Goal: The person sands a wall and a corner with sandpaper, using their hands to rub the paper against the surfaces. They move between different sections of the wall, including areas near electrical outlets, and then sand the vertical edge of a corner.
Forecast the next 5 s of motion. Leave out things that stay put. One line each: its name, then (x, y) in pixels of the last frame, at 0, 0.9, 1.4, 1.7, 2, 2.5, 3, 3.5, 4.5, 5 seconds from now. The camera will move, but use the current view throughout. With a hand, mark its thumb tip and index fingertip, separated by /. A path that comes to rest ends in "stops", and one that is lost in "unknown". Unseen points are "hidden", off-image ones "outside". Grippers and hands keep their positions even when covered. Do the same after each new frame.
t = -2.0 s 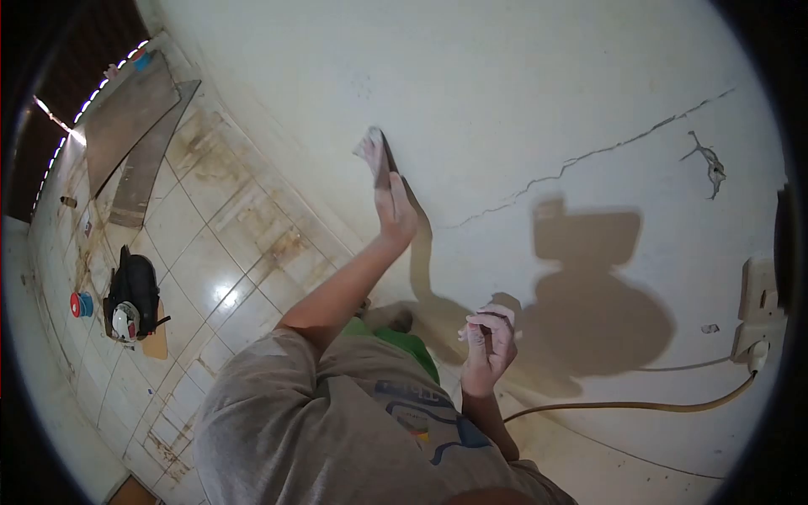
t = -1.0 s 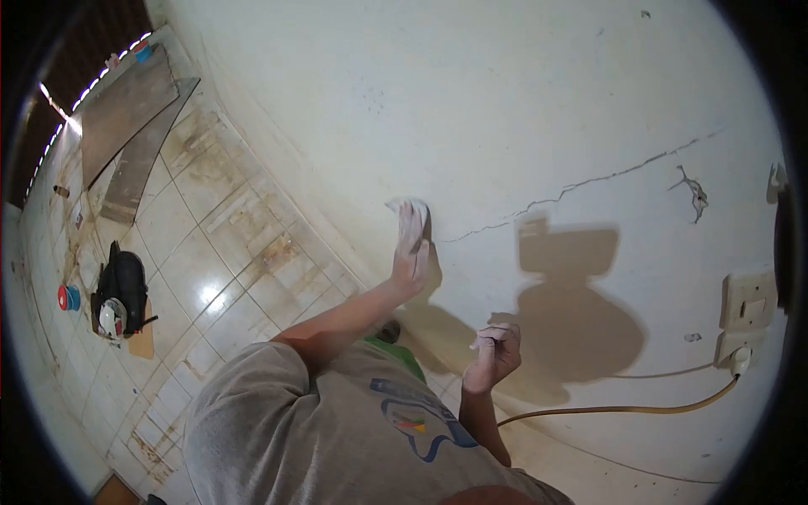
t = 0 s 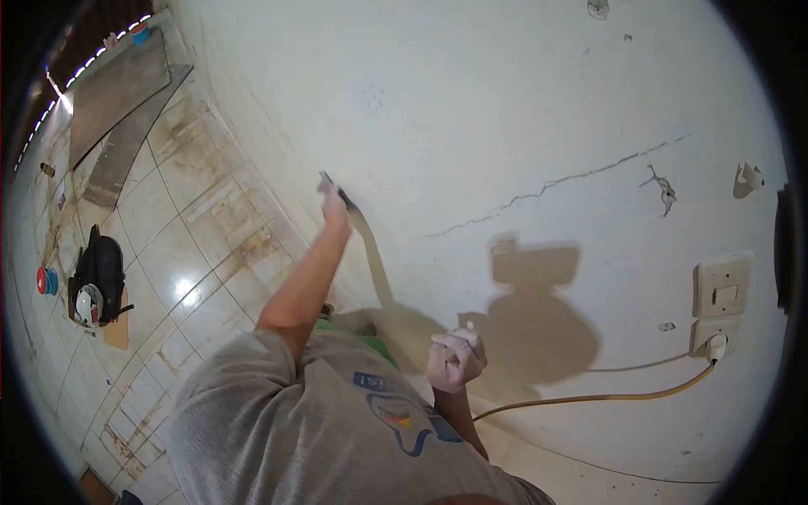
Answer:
folded sheet of sandpaper: (327, 186) (404, 349) (389, 416) (367, 396) (487, 293) (492, 257) (458, 214) (520, 310) (502, 272) (287, 99)
left hand: (333, 183)/(341, 179) (401, 350)/(412, 343) (388, 418)/(410, 401) (378, 344)/(396, 321) (304, 207)/(314, 216) (285, 114)/(285, 131) (304, 97)/(308, 124) (300, 83)/(308, 97) (274, 99)/(277, 108) (280, 90)/(300, 93)
right hand: (444, 336)/(439, 338) (423, 369)/(457, 352) (379, 411)/(386, 400) (370, 397)/(375, 390) (486, 289)/(501, 290) (469, 238)/(488, 263) (433, 201)/(461, 205) (510, 287)/(526, 302) (483, 266)/(506, 275) (295, 101)/(297, 104)

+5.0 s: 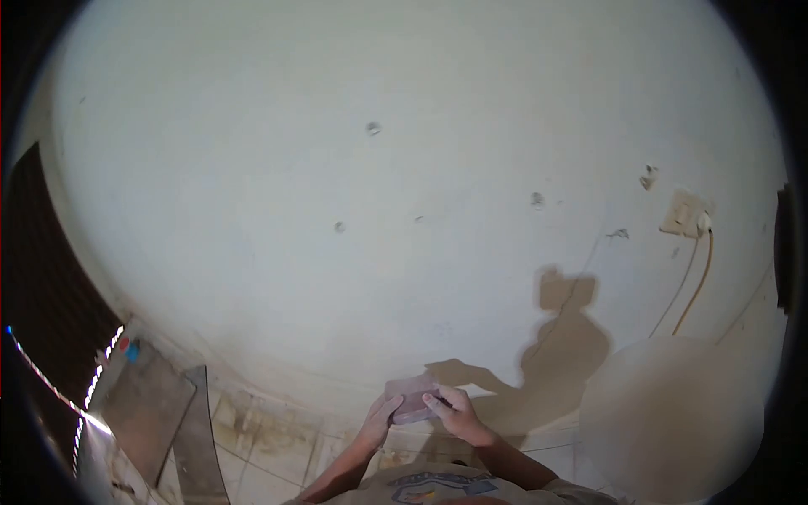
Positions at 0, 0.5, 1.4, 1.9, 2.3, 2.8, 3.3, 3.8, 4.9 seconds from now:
folded sheet of sandpaper: (412, 398) (369, 365) (487, 426) (547, 504) outside (622, 379) (551, 370) (594, 365) (529, 375)
left hand: (401, 397)/(407, 384) (357, 377)/(357, 357) (484, 436)/(491, 425) (545, 504)/(552, 494) outside/(574, 493) (518, 429)/(516, 417) (490, 391)/(493, 391) (486, 395)/(490, 399) (489, 386)/(493, 387)
right hand: (426, 397)/(422, 395) (417, 420)/(414, 415) (489, 466)/(495, 462) outside/(558, 500) outside/(574, 504) (615, 389)/(623, 377) (530, 377)/(555, 366) (584, 363)/(601, 359) (513, 378)/(532, 367)

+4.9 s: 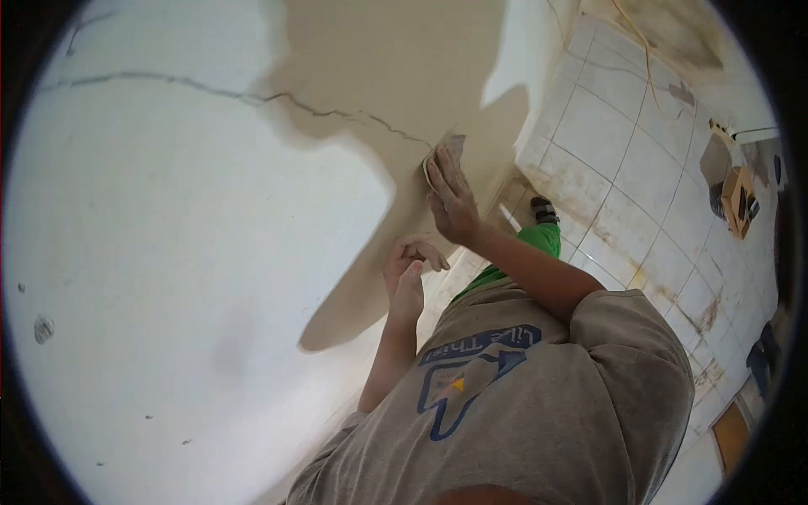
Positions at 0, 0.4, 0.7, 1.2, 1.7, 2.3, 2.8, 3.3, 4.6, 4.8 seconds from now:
folded sheet of sandpaper: (443, 157) (504, 35) (463, 108) (482, 80) (491, 39) (458, 119) (455, 179) (517, 182) (504, 169) (483, 58)
left hand: (419, 260)/(428, 235) (438, 240)/(451, 228) (439, 240)/(437, 225) (432, 249)/(429, 235) (456, 255)/(449, 245) (422, 259)/(428, 251) (443, 259)/(447, 235) (515, 205)/(508, 179) (460, 220)/(496, 207) (448, 229)/(488, 222)
right hand: (434, 183)/(432, 148) (488, 51)/(497, 24) (460, 140)/(455, 106) (462, 111)/(468, 76) (477, 78)/(481, 44) (446, 145)/(456, 104) (470, 190)/(464, 168) (539, 215)/(531, 184) (513, 211)/(485, 133) (483, 93)/(486, 39)

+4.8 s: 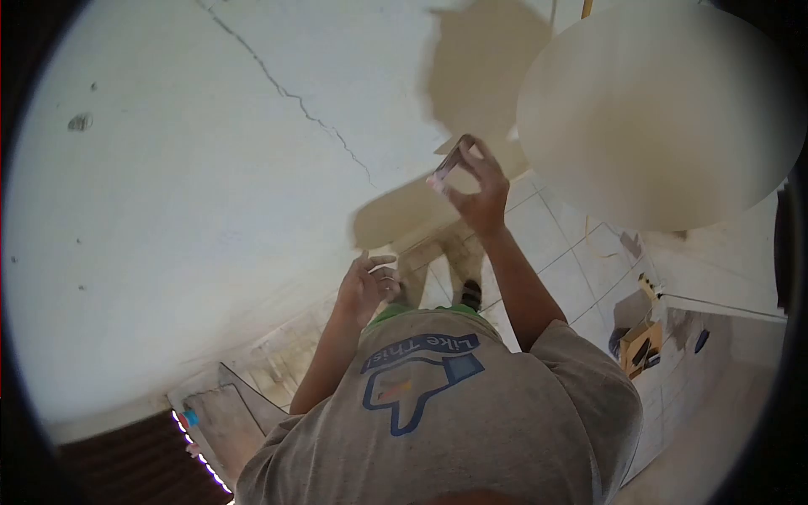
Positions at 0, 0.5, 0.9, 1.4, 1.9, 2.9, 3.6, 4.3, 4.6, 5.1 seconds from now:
folded sheet of sandpaper: (449, 162) (468, 133) (379, 191) (475, 272) (636, 378) (716, 386) (728, 426) hidden hidden hidden
left hand: (365, 251)/(393, 260) (363, 237)/(389, 255) (358, 240)/(385, 260) (435, 257)/(449, 263) (623, 366)/(632, 351) (713, 391)/(721, 376) (721, 431)/(734, 421) unknown
right hand: (435, 182)/(460, 150) (449, 141)/(464, 134) (380, 197)/(392, 172) (461, 294)/(496, 248) (630, 400)/(660, 373) (713, 393)/(716, 387) (729, 426)/(729, 422) unknown

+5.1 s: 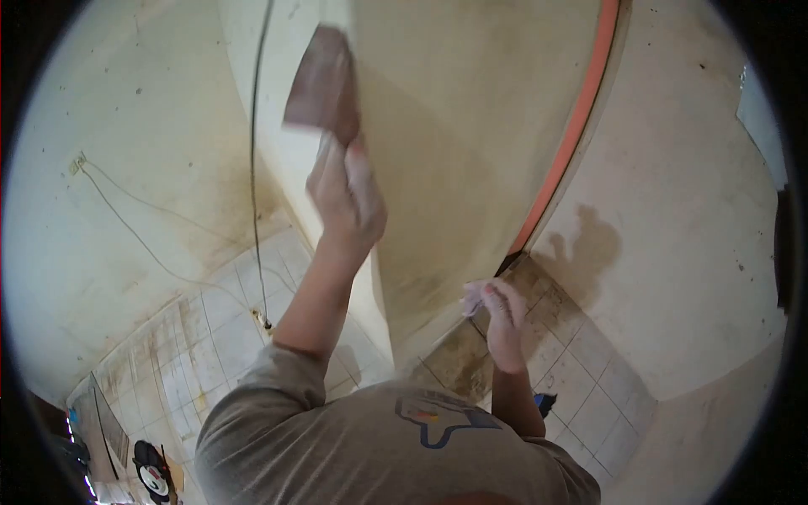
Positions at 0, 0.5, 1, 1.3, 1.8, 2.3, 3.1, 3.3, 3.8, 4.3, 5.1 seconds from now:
folded sheet of sandpaper: (322, 83) (494, 249) (465, 3) (405, 56) (388, 68) (469, 38) (373, 68) outside (365, 13) (378, 100) (357, 71)
left hand: (354, 158)/(360, 132) (458, 264)/(461, 265) (344, 101)/(310, 26) (349, 94)/(323, 39) (359, 108)/(320, 38) (368, 131)/(338, 59) (337, 163)/(313, 95) (353, 165)/(320, 99) (321, 163)/(323, 101) (305, 167)/(313, 135) (333, 219)/(324, 183)
right hand: (485, 289)/(472, 282) (495, 266)/(487, 240) (443, 48)/outside (379, 92)/(395, 24) (379, 77)/(386, 24) (439, 58)/(457, 53) (358, 109)/(357, 63) (359, 40)/outside (344, 53)/(339, 9) (348, 135)/(356, 76) (340, 105)/(339, 46)

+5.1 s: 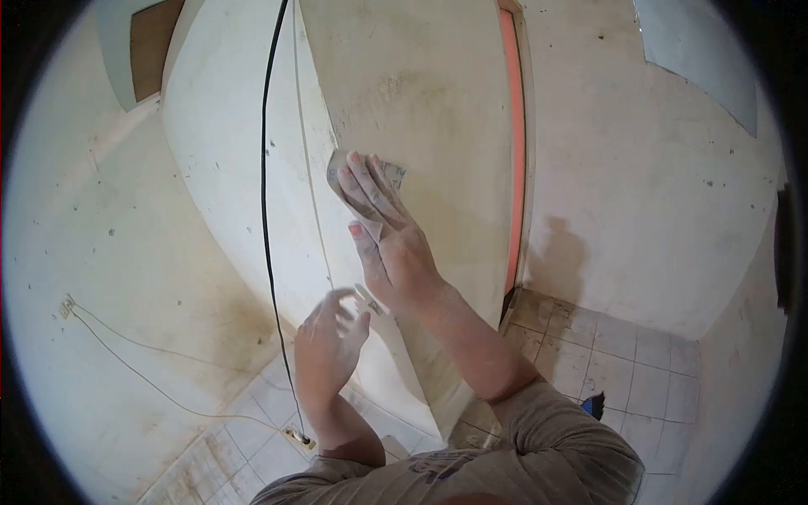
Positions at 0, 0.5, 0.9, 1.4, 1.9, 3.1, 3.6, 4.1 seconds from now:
folded sheet of sandpaper: (364, 187) (367, 172) (368, 163) (368, 120) (398, 219) (397, 148) (405, 372) (498, 238)
left hand: (367, 318)/(349, 289) (417, 317)/(345, 259) (410, 313)/(342, 259) (401, 308)/(344, 259) (344, 338)/(348, 318) (375, 381)/(401, 367) (409, 388)/(371, 373) (406, 352)/(333, 352)
right hand: (356, 219)/(343, 168) (356, 209)/(349, 154) (361, 200)/(348, 148) (359, 162)/(342, 117) (384, 244)/(376, 201) (384, 190)/(368, 149) (427, 370)/(405, 365) (496, 261)/(486, 234)

